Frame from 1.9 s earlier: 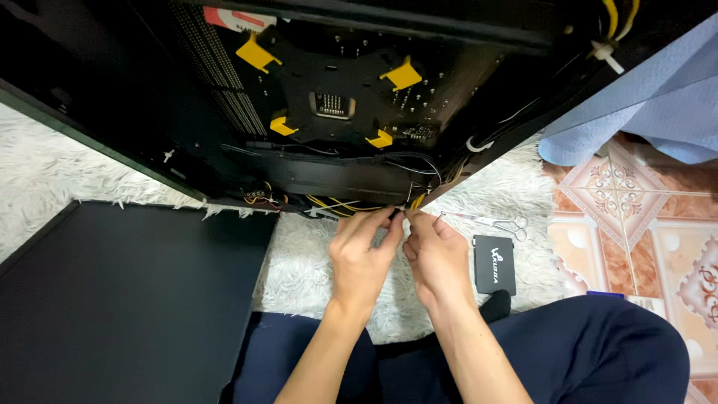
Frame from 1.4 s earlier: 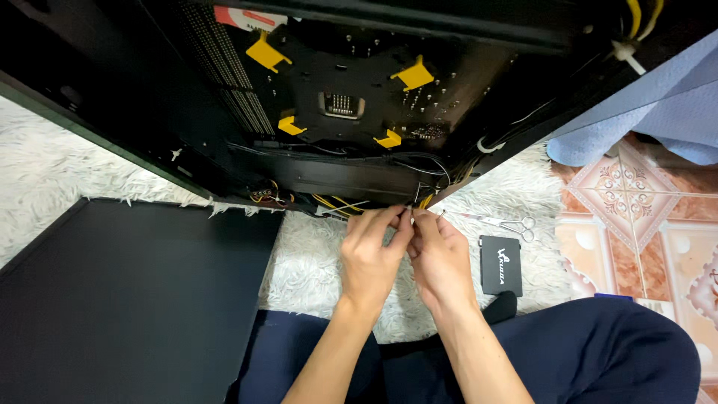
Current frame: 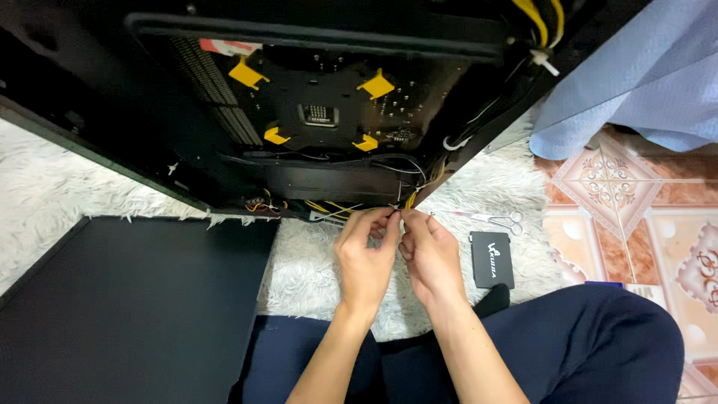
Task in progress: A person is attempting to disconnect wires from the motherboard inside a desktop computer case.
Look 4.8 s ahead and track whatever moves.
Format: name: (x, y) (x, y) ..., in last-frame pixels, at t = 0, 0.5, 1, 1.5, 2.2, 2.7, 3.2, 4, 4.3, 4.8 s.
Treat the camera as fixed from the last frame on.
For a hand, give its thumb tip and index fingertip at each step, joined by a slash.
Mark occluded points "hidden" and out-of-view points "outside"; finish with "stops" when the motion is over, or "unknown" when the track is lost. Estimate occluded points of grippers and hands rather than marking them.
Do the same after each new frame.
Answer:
white twist tie: (342, 211) (345, 211) (345, 211) (348, 212) (356, 212) (359, 211) hidden hidden (518, 257) (499, 253)
white twist tie: (430, 215) (427, 219) (429, 219) hidden hidden (451, 239) (439, 228) hidden hidden (417, 244)
left hand: (397, 214)/(391, 210) (395, 215)/(388, 208) (397, 215)/(391, 207) (395, 214)/(393, 216) (396, 215)/(394, 212) (399, 215)/(402, 215) (353, 218)/(344, 203) (441, 279)/(450, 286) (535, 272)/(528, 242) (383, 221)/(391, 224)
right hand: (404, 213)/(402, 218) (404, 215)/(399, 215) (403, 213)/(400, 212) (424, 217)/(413, 216) (480, 204)/(467, 197) (470, 229)/(449, 226) (447, 242)/(448, 230) (482, 257)/(473, 228) (489, 267)/(468, 250) (410, 263)/(410, 258)

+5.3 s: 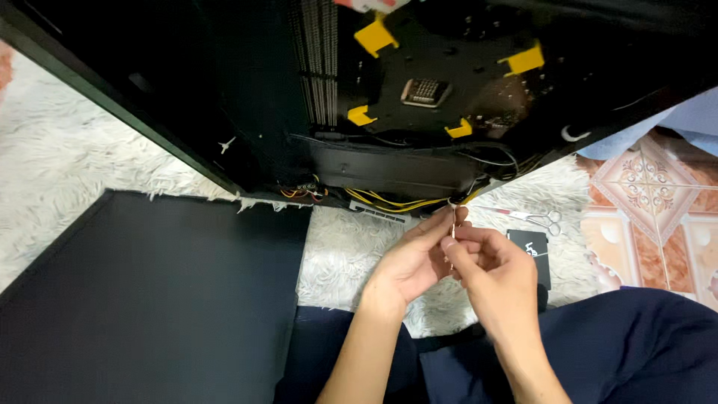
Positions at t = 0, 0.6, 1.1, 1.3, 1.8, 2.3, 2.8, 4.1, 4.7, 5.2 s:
left hand: (450, 217)/(460, 210) (446, 208)/(459, 206) (450, 209)/(460, 211) (451, 211)/(461, 210) (451, 209)/(461, 215) (450, 212)/(463, 216) (454, 210)/(464, 208) (460, 208)/(458, 214) (450, 205)/(445, 214) (469, 212)/(468, 216)
right hand: (448, 242)/(451, 236) (450, 242)/(455, 234) (440, 235)/(441, 226) (440, 236)/(442, 231) (441, 230)/(442, 229) (446, 235)/(445, 235) (451, 230)/(451, 229) (432, 231)/(436, 230) (396, 224)/(399, 224) (443, 231)/(446, 231)

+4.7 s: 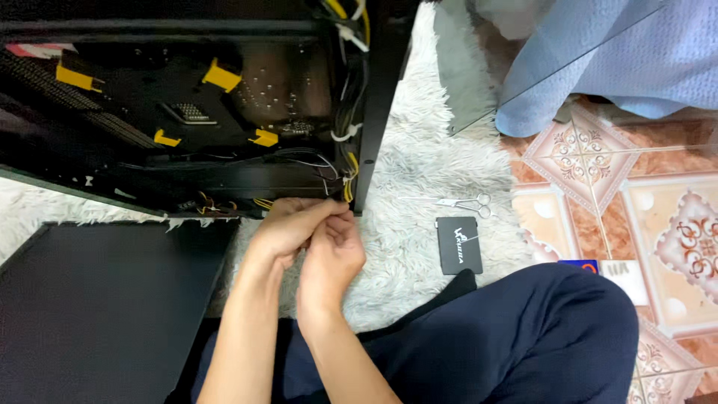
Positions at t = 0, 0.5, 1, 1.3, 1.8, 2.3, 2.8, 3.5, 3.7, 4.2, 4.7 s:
white twist tie: hidden hidden hidden hidden hidden hidden hidden (353, 203) (352, 204) (324, 215) (321, 216)
left hand: (343, 202)/(344, 211) (362, 207)/(367, 211) (344, 200)/(347, 212) (346, 204)/(348, 213) (347, 204)/(349, 214) (349, 205)/(350, 211) (349, 199)/(352, 210) (355, 205)/(356, 210) (355, 207)/(357, 209) (355, 206)/(350, 204) (355, 204)/(349, 202)
right hand: (298, 227)/(304, 226) (344, 228)/(349, 228) (317, 220)/(322, 219) (316, 221)/(321, 221) (325, 217)/(329, 218) (324, 212)/(329, 212) (327, 215)/(327, 215) (323, 215)/(329, 216) (324, 220)/(331, 218) (361, 205)/(360, 201) (361, 203)/(353, 201)

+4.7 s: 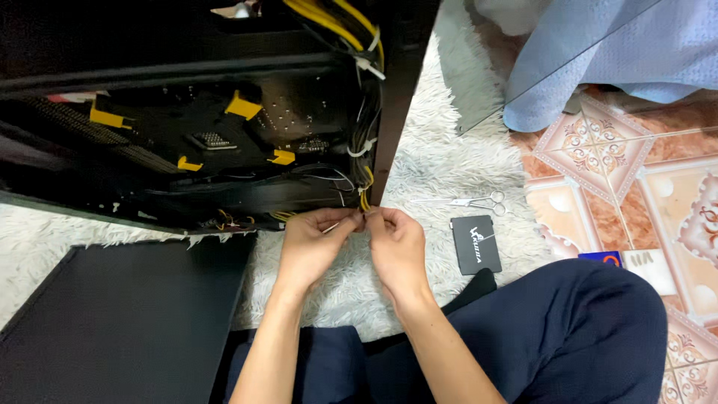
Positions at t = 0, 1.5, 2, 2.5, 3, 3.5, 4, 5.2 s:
white twist tie: (332, 227) (327, 234) (333, 238) (282, 256) (368, 280) (379, 231) (377, 219) hidden
left hand: (364, 212)/(358, 211) (344, 219)/(348, 218) (347, 217)/(352, 220) (297, 242)/(302, 247) (361, 282)/(358, 272) (374, 238)/(361, 229) (367, 228)/(363, 221) (369, 224)/(370, 220)
right hand: (370, 212)/(362, 210) (368, 215)/(364, 213) (377, 221)/(380, 215) (381, 234)/(386, 228) (359, 259)/(362, 248) (392, 236)/(398, 221) (380, 221)/(390, 213) (377, 223)/(385, 215)

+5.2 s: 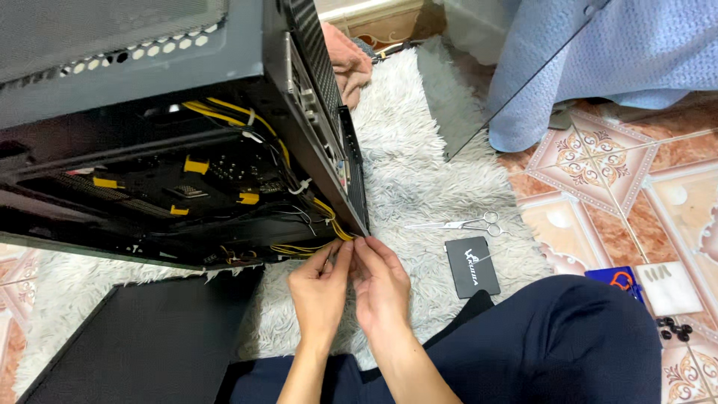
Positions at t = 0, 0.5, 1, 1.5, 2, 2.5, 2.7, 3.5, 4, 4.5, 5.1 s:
left hand: (348, 247)/(350, 243) (344, 248)/(347, 240) (347, 243)/(343, 245) (338, 246)/(336, 245) (342, 247)/(341, 247) (344, 251)/(341, 249) stops
right hand: (359, 246)/(369, 238) (356, 244)/(365, 237) (354, 244)/(362, 236) (363, 241)/(368, 234) (360, 246)/(368, 237) (351, 249)/(359, 248) (354, 245)/(358, 243) (358, 244)/(390, 250) (355, 247)/(357, 246) (354, 245)/(358, 248) (355, 247)/(348, 246)

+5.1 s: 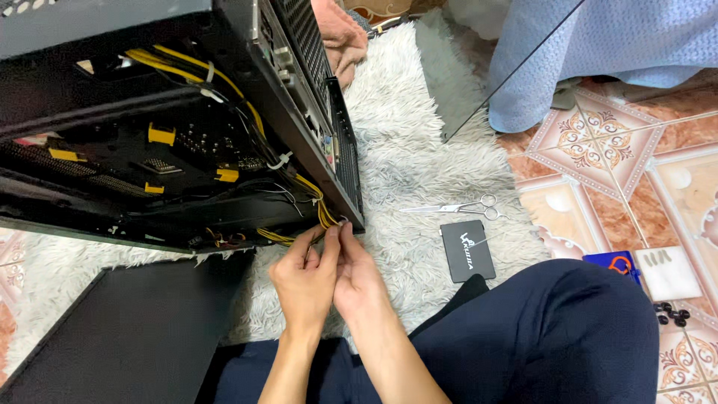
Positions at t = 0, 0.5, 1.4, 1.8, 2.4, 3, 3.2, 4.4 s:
white twist tie: (341, 223) (334, 231) (319, 248) (313, 247) (305, 245) (317, 242) (317, 243) (293, 245)
left hand: (334, 231)/(330, 230) (340, 236)/(338, 230) (343, 233)/(339, 225) (324, 231)/(329, 214) (288, 229)/(301, 219) (290, 229)/(302, 221) stops
right hand: (346, 226)/(339, 225) (350, 227)/(363, 243) (341, 222)/(355, 219) (345, 226)/(359, 218) (329, 230)/(332, 240) (352, 219)/(346, 222) (350, 221)/(348, 230) (348, 223)/(356, 226)

